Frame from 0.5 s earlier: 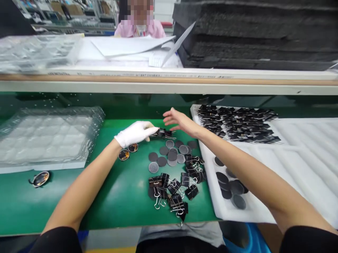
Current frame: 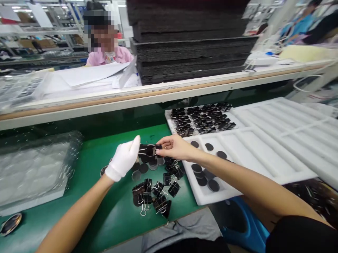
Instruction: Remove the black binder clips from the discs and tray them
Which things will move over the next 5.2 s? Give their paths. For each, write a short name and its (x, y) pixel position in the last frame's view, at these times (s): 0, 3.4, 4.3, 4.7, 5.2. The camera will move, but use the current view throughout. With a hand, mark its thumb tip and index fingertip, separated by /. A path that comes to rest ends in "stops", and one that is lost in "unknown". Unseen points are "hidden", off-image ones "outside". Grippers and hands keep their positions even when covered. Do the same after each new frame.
round gold and black badge: hidden (127, 151) (139, 145) stops
left hand: (139, 137)/(137, 157) (131, 156)/(126, 143) (144, 149)/(139, 142) (143, 147)/(140, 139) (145, 149)/(141, 138)

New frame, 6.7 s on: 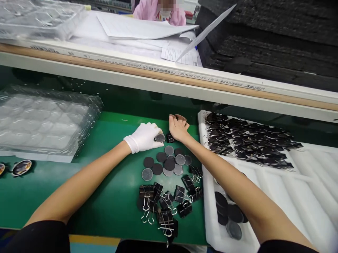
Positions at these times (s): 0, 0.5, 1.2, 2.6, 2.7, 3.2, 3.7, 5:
black binder clip: (171, 138) (171, 139) (159, 130) (153, 134) (153, 135) (156, 134) (157, 134) hidden
black binder clip: hidden hidden (196, 168) (167, 137) stops
left hand: (163, 145)/(159, 135) (168, 146)/(164, 135) (158, 148)/(166, 131) (159, 142)/(155, 132) (159, 141)/(156, 132) (162, 141)/(162, 131) (164, 142)/(166, 129) (163, 126)/(159, 130)
right hand: (170, 116)/(168, 115) (171, 117)/(168, 116) (194, 171)/(205, 173) (168, 116)/(168, 117) (169, 117)/(168, 117) (172, 117)/(171, 117) (174, 117)/(170, 118) (174, 118)/(173, 122)

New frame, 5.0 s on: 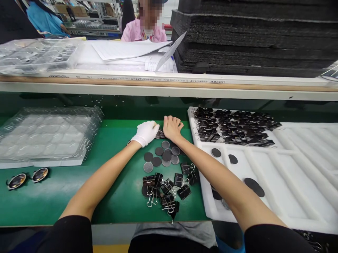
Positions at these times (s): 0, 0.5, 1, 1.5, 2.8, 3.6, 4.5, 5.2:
dark round disc: (160, 134) (159, 133) (160, 134) (159, 133) (167, 129) (219, 144) (281, 126) (281, 126)
black binder clip: hidden hidden hidden hidden (162, 129) (209, 144) (275, 126) (274, 126)
black binder clip: (162, 134) (161, 134) (161, 134) (162, 134) (173, 128) (225, 145) (287, 127) (286, 126)
left hand: (158, 125)/(155, 129) (158, 125)/(154, 128) (158, 127)/(158, 129) (158, 127)/(158, 130) (163, 122)/(154, 137) (175, 138)/(175, 133) (160, 128)/(161, 130) (164, 128)/(160, 130)
right hand: (166, 117)/(166, 120) (166, 117)/(166, 120) (166, 117)/(166, 121) (166, 117)/(166, 120) (170, 134)/(168, 127) (227, 148)/(218, 141) (285, 129)/(277, 125) (283, 132)/(293, 120)

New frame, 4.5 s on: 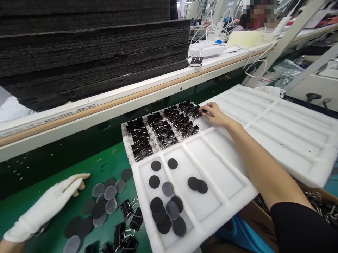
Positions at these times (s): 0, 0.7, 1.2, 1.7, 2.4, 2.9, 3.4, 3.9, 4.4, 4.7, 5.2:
round gold and black badge: (42, 227) (42, 227) (42, 227) (78, 198) (78, 199) hidden hidden hidden hidden hidden hidden
dark round disc: (194, 183) (194, 183) (194, 183) (195, 180) (91, 187) (97, 185) (92, 184) (88, 182) (95, 181) (99, 178) (94, 180)
black binder clip: hidden hidden (128, 214) (128, 214) (128, 214) (127, 215) (101, 182) (94, 181) (100, 177) (99, 177) (87, 184)
left hand: (81, 180)/(90, 176) (83, 178)/(90, 176) outside/(16, 230) (83, 205)/(80, 190) (82, 204)/(83, 185) (89, 200)/(88, 186) (86, 195)/(80, 189) (85, 193)/(81, 184) (90, 193)/(86, 181) (95, 188)/(91, 177) (91, 187)/(87, 181)
right hand: (202, 114)/(198, 111) (202, 117)/(203, 105) unknown

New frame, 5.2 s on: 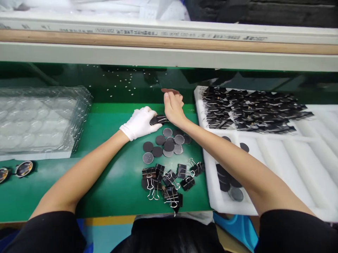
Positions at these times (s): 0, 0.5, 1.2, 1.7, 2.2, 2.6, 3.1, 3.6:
dark round disc: (157, 120) (150, 121) (150, 119) (152, 119) (156, 120) (156, 118) (156, 118) (163, 127)
black binder clip: (156, 120) (150, 112) (146, 118) (148, 119) (152, 121) (151, 118) (150, 119) (156, 127)
black binder clip: (198, 169) (196, 163) (161, 119) (163, 119) (161, 120) (160, 118) (161, 117) (167, 126)
left hand: (160, 124)/(154, 118) (152, 130)/(154, 114) (153, 125)/(147, 115) (155, 124)/(147, 115) (159, 126)/(150, 116) (159, 125)/(151, 116) (144, 105)/(145, 119) (153, 113)/(149, 127)
right hand: (167, 94)/(161, 91) (201, 162)/(203, 166) (156, 111)/(171, 121) (156, 96)/(156, 94) (160, 97)/(160, 94) (161, 95)/(160, 93) (158, 121)/(165, 123) (168, 128)/(176, 131)

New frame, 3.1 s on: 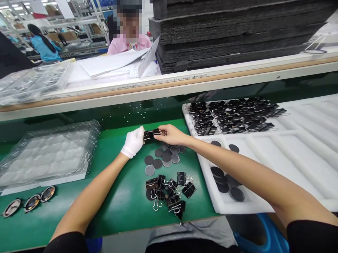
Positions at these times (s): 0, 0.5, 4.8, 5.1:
dark round disc: (153, 135) (159, 142) hidden hidden
black binder clip: (148, 136) (155, 143) hidden hidden
black binder clip: (157, 134) (163, 141) hidden hidden
left hand: (142, 126)/(144, 137) (150, 131)/(149, 143) (136, 124)/(148, 131) (134, 121)/(146, 129)
right hand: (154, 137)/(161, 138) (162, 142)/(170, 143) unknown

